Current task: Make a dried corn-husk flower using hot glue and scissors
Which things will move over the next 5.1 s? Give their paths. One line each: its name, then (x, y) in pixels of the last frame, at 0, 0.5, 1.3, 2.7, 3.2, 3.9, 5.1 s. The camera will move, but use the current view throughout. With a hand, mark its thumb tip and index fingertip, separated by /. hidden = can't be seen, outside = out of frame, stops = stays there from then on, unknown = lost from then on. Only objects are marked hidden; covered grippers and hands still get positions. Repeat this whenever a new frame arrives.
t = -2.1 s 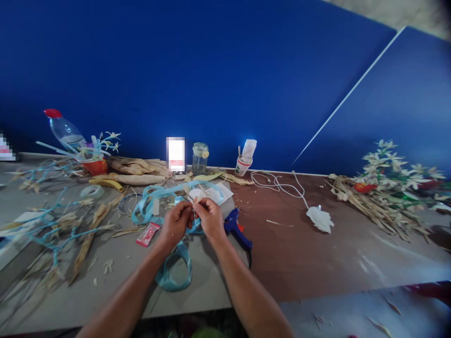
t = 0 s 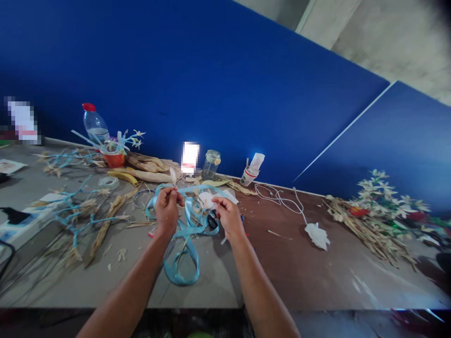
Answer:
small corn-husk flower in progress: (173, 179) (178, 179) (192, 185) (206, 204) (208, 203) (205, 198) (172, 179)
left hand: (176, 190)/(178, 191) (180, 191)/(181, 192) (190, 196)/(190, 197) (206, 209)/(205, 209) (206, 209)/(205, 209) (203, 205)/(200, 205) (175, 190)/(175, 190)
right hand: (215, 202)/(212, 203) (196, 215)/(196, 222) (210, 187)/(205, 193) (209, 196)/(212, 204) (212, 196)/(215, 202) (213, 193)/(209, 201) (203, 199)/(200, 206)

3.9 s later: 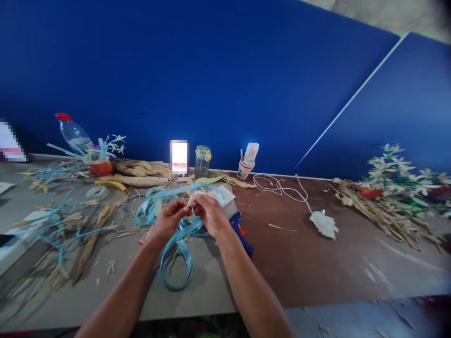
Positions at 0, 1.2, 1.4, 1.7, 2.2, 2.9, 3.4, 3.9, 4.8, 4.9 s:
small corn-husk flower in progress: (192, 200) (154, 184) (169, 187) (178, 188) (136, 185) (144, 185) (148, 183) (152, 184) (163, 186) (169, 188)
left hand: (190, 208)/(188, 208) (158, 196)/(159, 195) (167, 200)/(169, 199) (170, 202)/(171, 201) (142, 194)/(142, 196) (148, 194)/(149, 196) (151, 195)/(152, 196) (155, 195)/(155, 197) (165, 196)/(165, 196) (173, 197)/(173, 199)
right hand: (197, 194)/(195, 203) (190, 201)/(188, 209) (190, 195)/(192, 209) (187, 193)/(180, 194) (173, 200)/(171, 200) (176, 189)/(176, 192) (183, 190)/(180, 188) (189, 225)/(191, 228) (197, 205)/(198, 206) (200, 200)/(203, 202)

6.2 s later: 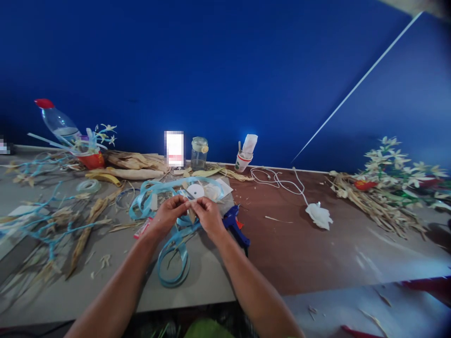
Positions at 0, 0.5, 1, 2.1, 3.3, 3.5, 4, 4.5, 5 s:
small corn-husk flower in progress: (188, 198) (189, 199) (168, 189) (180, 194) (182, 193) (182, 195) (191, 196) (196, 196) (198, 199)
left hand: (192, 203)/(188, 206) (192, 206)/(189, 208) (182, 196)/(178, 198) (189, 201)/(184, 202) (192, 201)/(188, 205) (190, 199)/(184, 201) (191, 201)/(192, 202) (194, 202)/(192, 203) (197, 204)/(197, 205)
right hand: (192, 202)/(193, 208) (191, 202)/(193, 208) (214, 191)/(215, 199) (214, 189)/(215, 200) (221, 189)/(218, 198) (209, 193)/(208, 200) (203, 196)/(202, 204) stops

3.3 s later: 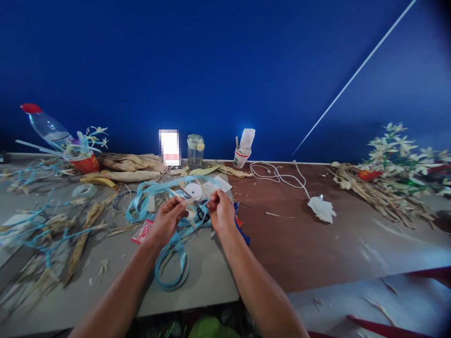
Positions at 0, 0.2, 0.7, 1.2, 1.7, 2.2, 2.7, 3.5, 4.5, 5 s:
blue hot glue gun: (238, 223) (238, 223) (238, 223) (238, 223) (238, 223) (238, 223) (238, 223) (238, 223) (236, 215) (198, 211)
small corn-husk flower in progress: (177, 195) (178, 197) (187, 197) (192, 197) (194, 200) (194, 201) (197, 200) (181, 191) (175, 190) (172, 188)
left hand: (188, 203)/(184, 207) (186, 200)/(180, 203) (187, 202)/(189, 203) (190, 203)/(189, 205) (193, 206)/(193, 206) (193, 207)/(193, 207) (193, 208)/(192, 208) (179, 201)/(179, 200) (174, 200)/(174, 199) (171, 199)/(173, 199)
right hand: (218, 189)/(216, 198) (206, 193)/(205, 201) (200, 197)/(198, 205) (201, 194)/(200, 203) (199, 196)/(198, 205) (198, 196)/(197, 206) (211, 189)/(207, 198) (194, 200)/(199, 188) (235, 223)/(237, 217) (197, 229)/(198, 216)

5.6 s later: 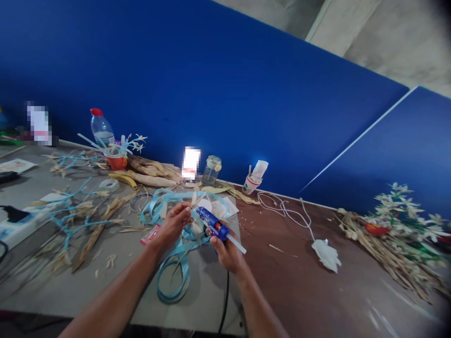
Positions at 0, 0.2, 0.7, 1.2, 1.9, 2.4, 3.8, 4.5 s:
blue hot glue gun: (214, 223) (213, 225) (209, 229) (209, 230) (209, 230) (210, 230) (210, 231) (204, 234)
right hand: (212, 236)/(208, 231) (210, 237)/(208, 232) (207, 243)/(209, 241) (205, 244)/(208, 241) (205, 245)/(209, 241) (205, 245)/(211, 241) (204, 244)/(211, 242) (199, 249)/(207, 244)

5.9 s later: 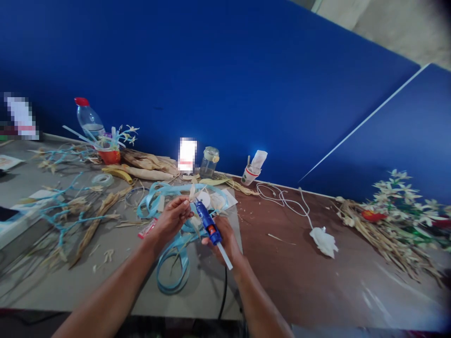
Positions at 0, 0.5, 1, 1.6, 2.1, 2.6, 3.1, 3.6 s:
blue hot glue gun: (207, 222) (208, 223) (210, 222) (208, 224) (204, 228) (219, 227) (232, 237) (236, 244)
right hand: (202, 238)/(208, 235) (203, 238)/(209, 235) (203, 238)/(210, 235) (202, 240)/(210, 236) (198, 244)/(206, 238) (217, 239)/(222, 231) (234, 244)/(236, 235) (198, 202)/(195, 203)

